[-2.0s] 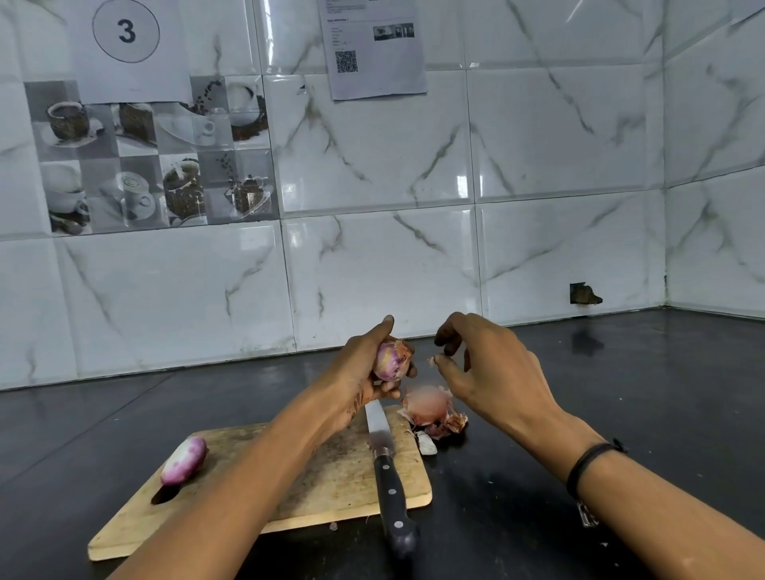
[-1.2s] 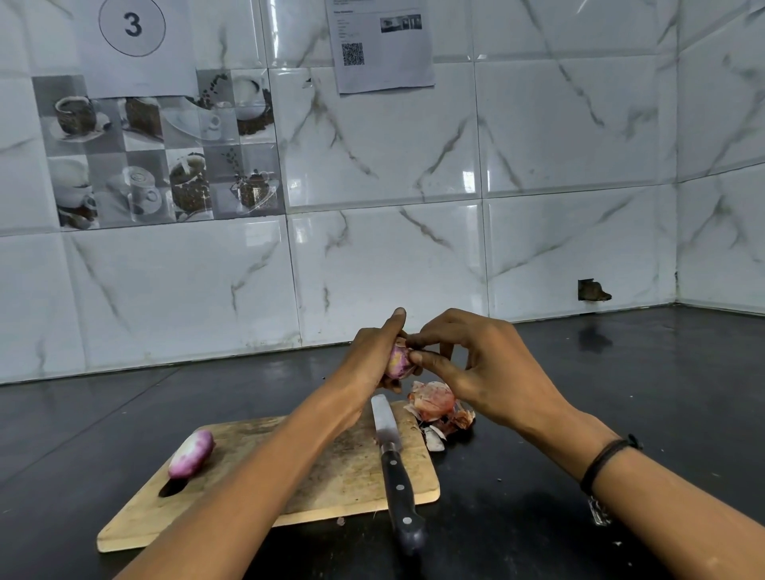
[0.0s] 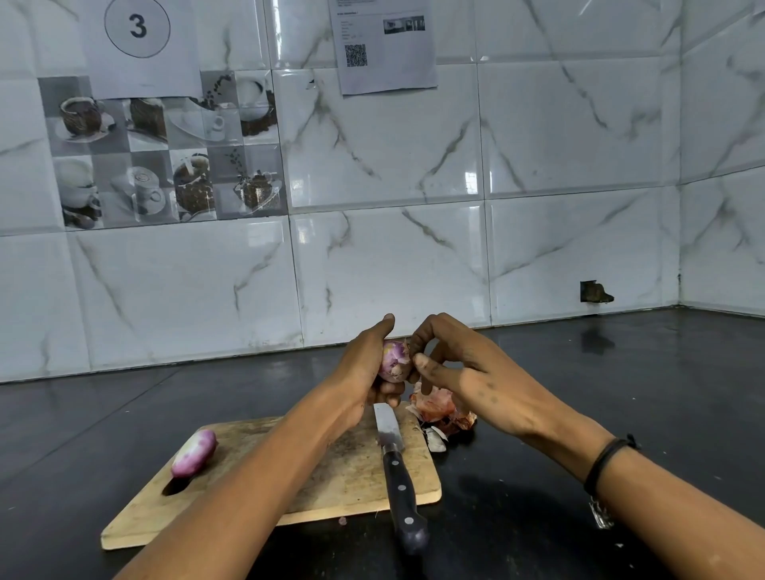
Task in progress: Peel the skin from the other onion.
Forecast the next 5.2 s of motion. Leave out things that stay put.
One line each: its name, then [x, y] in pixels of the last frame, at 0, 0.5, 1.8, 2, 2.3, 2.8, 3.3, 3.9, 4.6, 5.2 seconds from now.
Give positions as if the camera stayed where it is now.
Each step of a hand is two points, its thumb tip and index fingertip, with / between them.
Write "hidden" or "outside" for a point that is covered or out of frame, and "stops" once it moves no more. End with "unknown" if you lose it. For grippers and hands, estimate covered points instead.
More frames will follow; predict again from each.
round red onion: [396, 361] [388, 359] [426, 348] [424, 345] [422, 347] [434, 354] [422, 345] [410, 332] [421, 340] [418, 340]
left hand: [393, 318]/[404, 362] [380, 318]/[402, 363] [441, 341]/[436, 338] [430, 347]/[432, 335] [421, 352]/[429, 335] [436, 357]/[441, 350] [417, 339]/[433, 338] [405, 307]/[420, 331] [424, 301]/[447, 332] [423, 296]/[446, 338]
right hand: [414, 359]/[416, 363] [419, 357]/[415, 367] [452, 335]/[448, 346] [451, 331]/[447, 342] [458, 333]/[445, 346] [468, 338]/[449, 352] [465, 349]/[464, 363] [451, 314]/[440, 328] [405, 364]/[438, 335] [405, 363]/[442, 335]

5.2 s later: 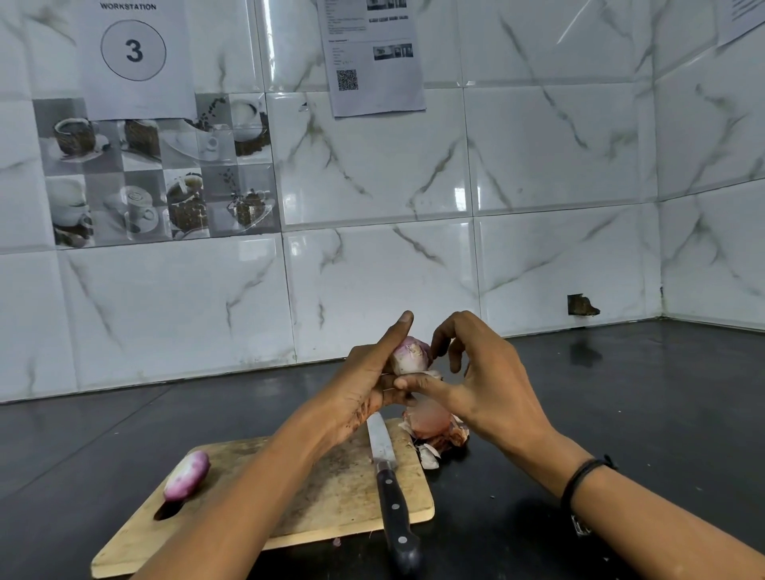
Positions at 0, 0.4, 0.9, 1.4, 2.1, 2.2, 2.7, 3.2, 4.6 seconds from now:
round red onion: [410, 358] [414, 368] [412, 364] [409, 366] [397, 363] [398, 363] [392, 359] [396, 358] [407, 364]
left hand: [414, 315]/[437, 355] [420, 325]/[433, 368] [420, 321]/[435, 362] [419, 326]/[427, 371] [406, 324]/[415, 368] [407, 323]/[416, 367] [392, 322]/[405, 366] [392, 337]/[413, 352] [402, 327]/[424, 363]
right hand: [397, 381]/[433, 353] [394, 397]/[423, 343] [392, 391]/[422, 336] [398, 387]/[418, 355] [414, 365]/[420, 335] [417, 364]/[421, 333] [416, 378]/[414, 349] [417, 366]/[424, 342] [417, 368]/[429, 337]

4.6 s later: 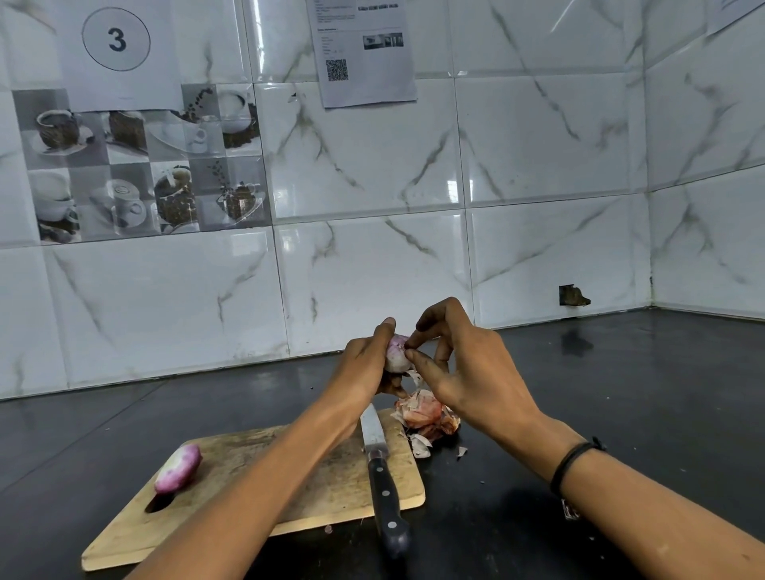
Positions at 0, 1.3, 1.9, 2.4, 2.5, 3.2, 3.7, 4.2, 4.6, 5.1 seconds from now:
round red onion: [398, 354] [404, 359] [409, 365] [403, 359] [398, 357] [419, 356] [454, 350] [450, 362] [455, 369] [460, 369]
left hand: [393, 318]/[415, 353] [407, 323]/[421, 359] [408, 330]/[419, 370] [400, 325]/[419, 349] [395, 323]/[416, 350] [431, 346]/[427, 357] [457, 340]/[472, 352] [471, 369]/[450, 362] [479, 390]/[465, 367] [456, 386]/[462, 359]
right hand: [409, 358]/[419, 327] [385, 383]/[415, 368] [390, 386]/[409, 348] [385, 379]/[420, 340] [392, 358]/[417, 348] [423, 312]/[398, 311] [480, 287]/[422, 308] [481, 284]/[421, 300] [474, 291]/[420, 317] [495, 291]/[439, 323]

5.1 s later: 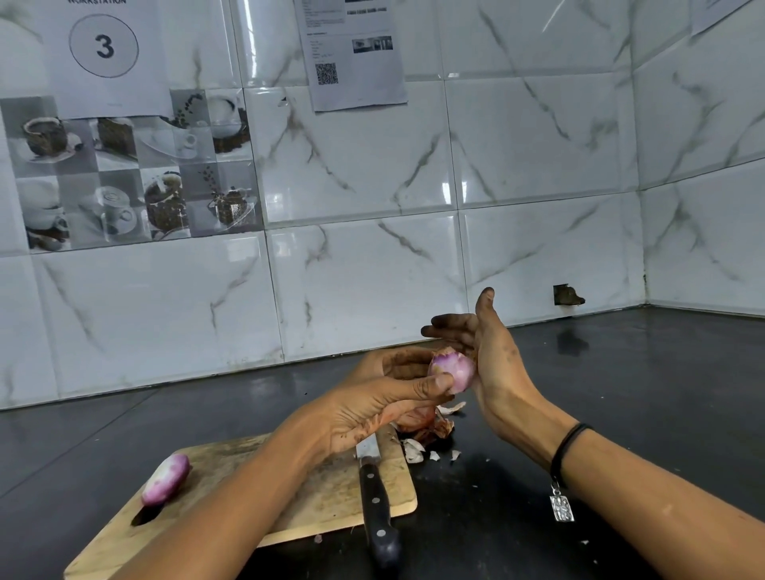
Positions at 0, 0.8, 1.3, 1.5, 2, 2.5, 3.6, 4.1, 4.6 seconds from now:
round red onion: [451, 371] [418, 355] [392, 351] [386, 353] [381, 363] [382, 370] [359, 361] [370, 368] [386, 362]
left hand: [447, 388]/[453, 361] [425, 339]/[437, 341] [384, 314]/[412, 338] [384, 320]/[409, 341] [390, 323]/[410, 358] [395, 340]/[405, 365] [349, 330]/[385, 358] [359, 334]/[398, 368] [372, 320]/[414, 358]
right hand: [486, 291]/[430, 325] [430, 316]/[434, 338] [428, 311]/[435, 335] [428, 316]/[435, 346] [369, 385]/[388, 343] [362, 403]/[396, 356] [375, 391]/[384, 394] [406, 370]/[413, 367] [382, 365]/[401, 357]

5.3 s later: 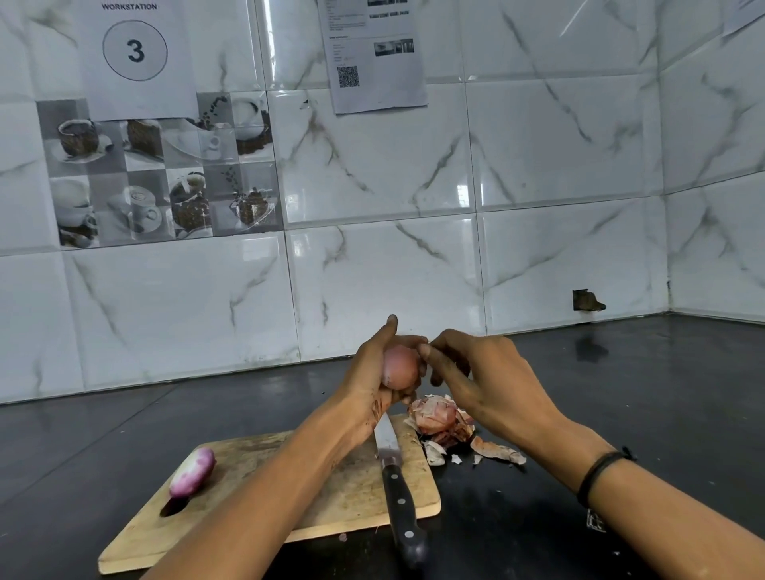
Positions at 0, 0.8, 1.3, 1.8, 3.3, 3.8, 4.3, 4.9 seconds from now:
round red onion: [402, 366] [402, 365] [402, 364] [402, 367] [395, 381] [402, 385] [407, 392] [408, 391]
left hand: [397, 320]/[428, 349] [401, 313]/[433, 342] [400, 313]/[430, 341] [402, 313]/[430, 342] [379, 311]/[426, 373] [398, 310]/[425, 384] [404, 313]/[428, 387] [399, 312]/[431, 389]
right hand: [422, 347]/[426, 359] [399, 394]/[400, 340] [394, 393]/[413, 368] [391, 399]/[416, 362] [392, 417]/[393, 360] [391, 412]/[418, 384] [391, 427]/[412, 360] [389, 423]/[408, 364]

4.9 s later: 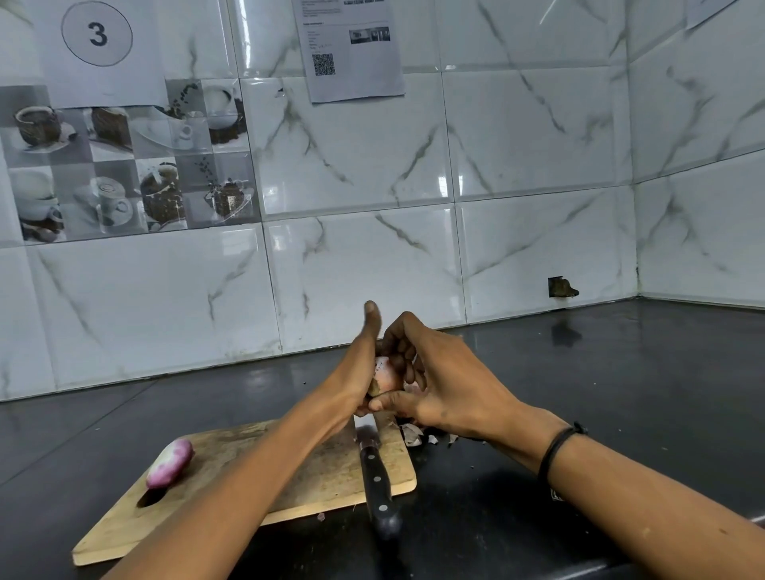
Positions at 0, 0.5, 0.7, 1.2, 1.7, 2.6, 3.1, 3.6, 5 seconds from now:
round red onion: [385, 375] [385, 380] [381, 376] [380, 374] [385, 382] [385, 359] [385, 362] [382, 358] [373, 349]
left hand: [375, 299]/[407, 373] [376, 302]/[401, 371] [373, 302]/[400, 371] [371, 299]/[396, 379] [381, 301]/[406, 377] [377, 291]/[413, 341] [375, 293]/[410, 349] [368, 294]/[407, 336] [356, 302]/[395, 340]
right hand: [367, 407]/[385, 349] [367, 408]/[385, 348] [366, 406]/[381, 349] [368, 401]/[388, 378] [367, 409]/[380, 361] [370, 388]/[394, 350] [366, 395]/[383, 345] [368, 390]/[387, 350] [393, 353]/[401, 350]

